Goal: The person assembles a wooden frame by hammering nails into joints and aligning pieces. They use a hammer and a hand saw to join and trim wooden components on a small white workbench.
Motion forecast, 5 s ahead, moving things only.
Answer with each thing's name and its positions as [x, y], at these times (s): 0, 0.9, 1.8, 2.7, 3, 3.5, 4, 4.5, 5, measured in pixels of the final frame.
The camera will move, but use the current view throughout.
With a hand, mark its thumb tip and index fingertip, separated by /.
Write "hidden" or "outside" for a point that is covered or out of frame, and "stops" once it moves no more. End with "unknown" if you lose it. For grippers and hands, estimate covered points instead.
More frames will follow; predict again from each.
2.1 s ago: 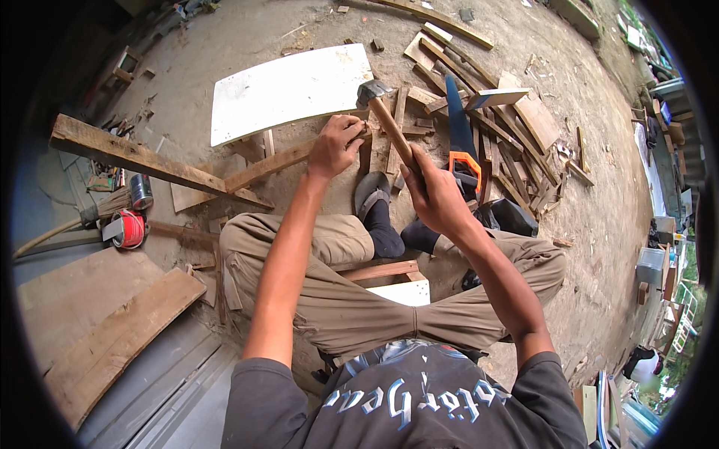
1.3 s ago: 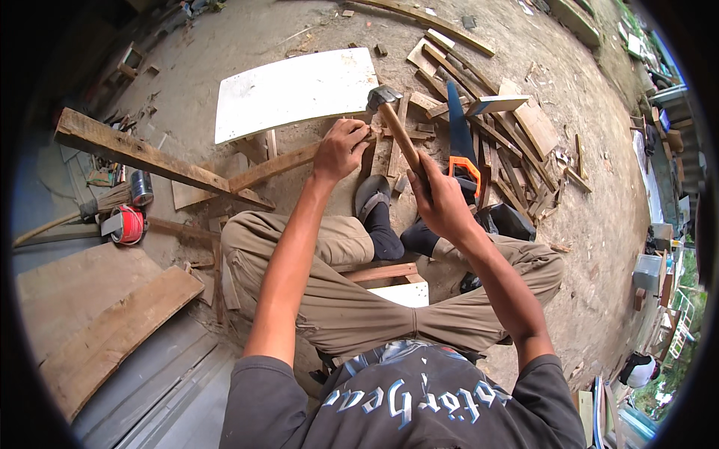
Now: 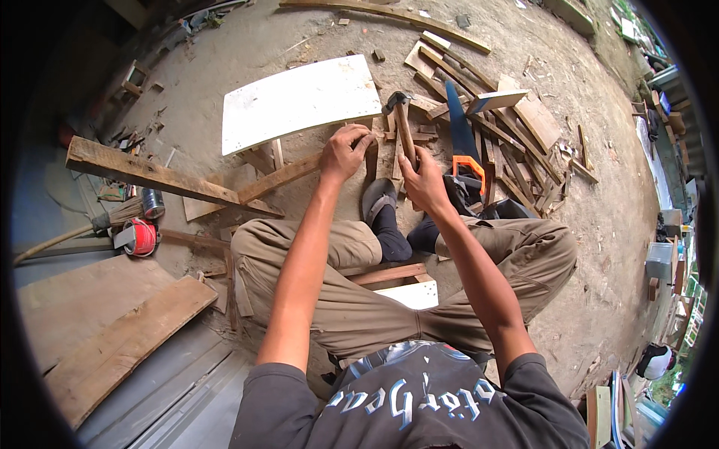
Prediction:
claw hammer with wooden handle: [406, 137] [361, 112] [339, 114] [362, 115] [349, 117] [311, 128] [314, 108] [306, 110] [326, 119]
left hand: [374, 138]/[370, 133] [381, 162]/[365, 144] [350, 166]/[331, 158] [350, 170]/[332, 161] [350, 167]/[332, 162] [362, 170]/[332, 142] [309, 137]/[328, 126] [325, 156]/[330, 142] [330, 157]/[331, 148]
right hand: [402, 158]/[409, 153] [370, 139]/[385, 138] [327, 85]/[343, 103] [346, 77]/[358, 101] [323, 89]/[337, 115] [286, 110]/[305, 130] [280, 79]/[297, 97] [283, 66]/[315, 76] [298, 75]/[311, 84]

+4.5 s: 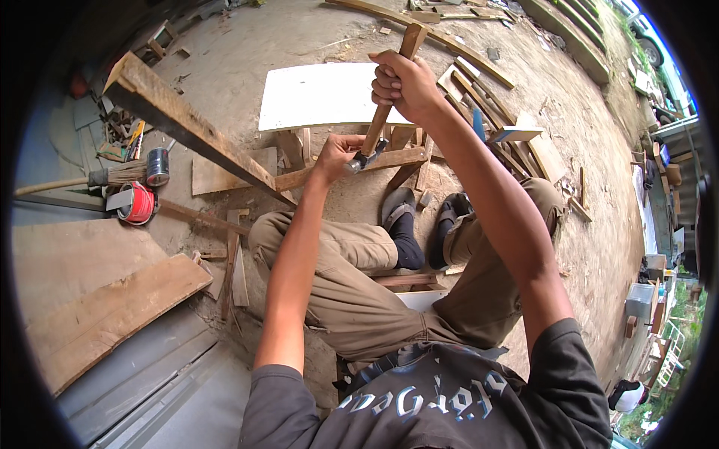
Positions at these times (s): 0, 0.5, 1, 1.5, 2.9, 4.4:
claw hammer with wooden handle: [385, 103] [393, 118] [442, 161] [440, 189] [425, 180] [473, 205]
h-shaped wooden frame: [331, 172] [334, 170] [347, 171] [338, 198] [322, 209] [330, 172]
small metal nail: hidden [366, 152] [370, 145] [411, 151] [405, 162] [411, 145]
left hand: [372, 153]/[378, 141] [375, 156]/[378, 147] [372, 145]/[373, 141] [412, 153]/[410, 148] [406, 164]/[408, 159] [414, 148]/[410, 142]
right hand: [374, 55]/[404, 75] [377, 69]/[388, 81] [426, 154]/[431, 159] [417, 186]/[421, 175] [416, 189]/[412, 159] [488, 230]/[465, 195]

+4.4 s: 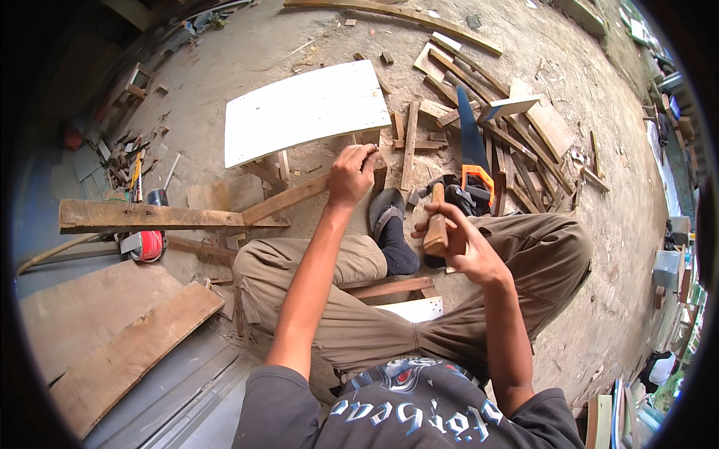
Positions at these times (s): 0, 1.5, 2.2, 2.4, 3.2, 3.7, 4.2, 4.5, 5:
claw hammer with wooden handle: [436, 219] [410, 171] [412, 171] [410, 172] [411, 176] [409, 180] [404, 178] [420, 148] [405, 184]
left hand: [378, 154]/[373, 149] [380, 156]/[377, 150] [380, 155]/[377, 151] [381, 155]/[376, 151] [350, 174]/[348, 168] stops
right hand: [448, 253]/[432, 205] [428, 218]/[432, 205] [428, 217]/[431, 206] [426, 219]/[430, 207] [426, 222]/[430, 210] [426, 220]/[430, 212] [423, 223]/[426, 213] [418, 213]/[423, 200] [417, 225]/[422, 218]

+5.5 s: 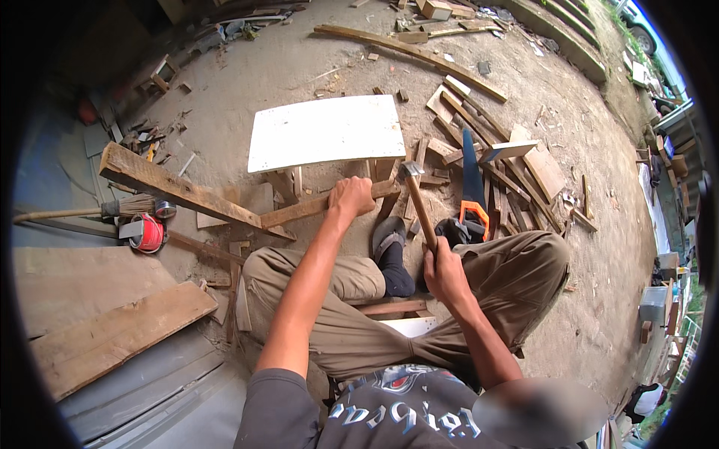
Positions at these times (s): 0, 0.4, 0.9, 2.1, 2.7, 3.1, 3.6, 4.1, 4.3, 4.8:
claw hammer with wooden handle: [421, 211] [415, 207] [423, 207] [431, 190] [411, 211] [417, 208] [415, 197] [415, 217] [411, 210] [417, 227]
right hand: [427, 248]/[433, 245] [423, 242]/[427, 239] [427, 248]/[430, 245] [421, 235]/[425, 231] [418, 244]/[422, 242] [422, 245]/[428, 243] [419, 236]/[423, 238] [417, 254]/[421, 254] [415, 242]/[419, 243] [418, 262]/[422, 261]

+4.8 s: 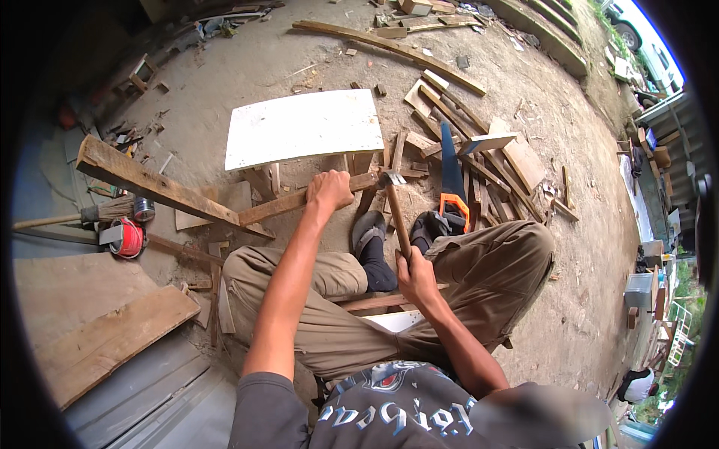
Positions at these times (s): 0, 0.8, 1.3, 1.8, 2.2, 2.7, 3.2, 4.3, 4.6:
claw hammer with wooden handle: [398, 218] [394, 199] [408, 188] [423, 183] [425, 180] [405, 201] stops
h-shaped wooden frame: [303, 198] [303, 195] [305, 192] [284, 203] [284, 225] [306, 263] [336, 163] [367, 57] [346, 58]
left hand: [342, 187]/[341, 182] [341, 187]/[341, 183] [341, 186]/[340, 182] [309, 194]/[303, 189] [310, 226]/[301, 221] [321, 238]/[308, 245] [309, 158]/[278, 128] [248, 150]/[241, 172] [248, 159]/[243, 182]
right hand: [400, 253]/[405, 252] [401, 235]/[406, 234] [404, 233]/[408, 231] [419, 206]/[425, 216] [437, 182]/[439, 184] [374, 268]/[371, 230] [402, 179]/[410, 180] [456, 104]/[460, 123] [439, 101]/[442, 116]

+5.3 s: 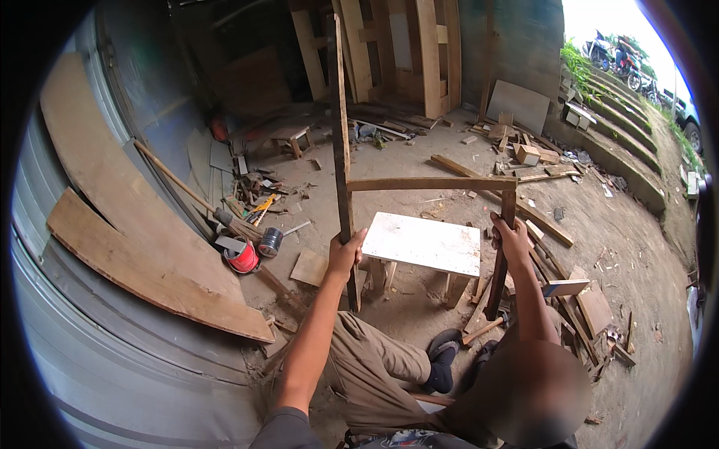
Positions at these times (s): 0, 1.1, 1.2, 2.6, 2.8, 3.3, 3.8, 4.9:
h-shaped wooden frame: [431, 184] [417, 276] [418, 276] [423, 263] stops
h-shaped wooden frame: [288, 305] [288, 305] [288, 305] [291, 327] [289, 328] [289, 309] [296, 266] [452, 220]
left hand: [366, 230]/[358, 242] [369, 272]/[362, 272] [371, 272]/[364, 272] [342, 324]/[335, 330] [337, 325]/[332, 330] [334, 308]/[321, 309] [322, 279]/[322, 278] [400, 265]/[384, 262]
right hand: [495, 213]/[498, 225] [459, 293]/[465, 289] [459, 293]/[465, 289] [402, 318]/[406, 325] [407, 320]/[410, 326] [364, 327]/[372, 311] [385, 292]/[391, 282] [479, 267]/[482, 255]

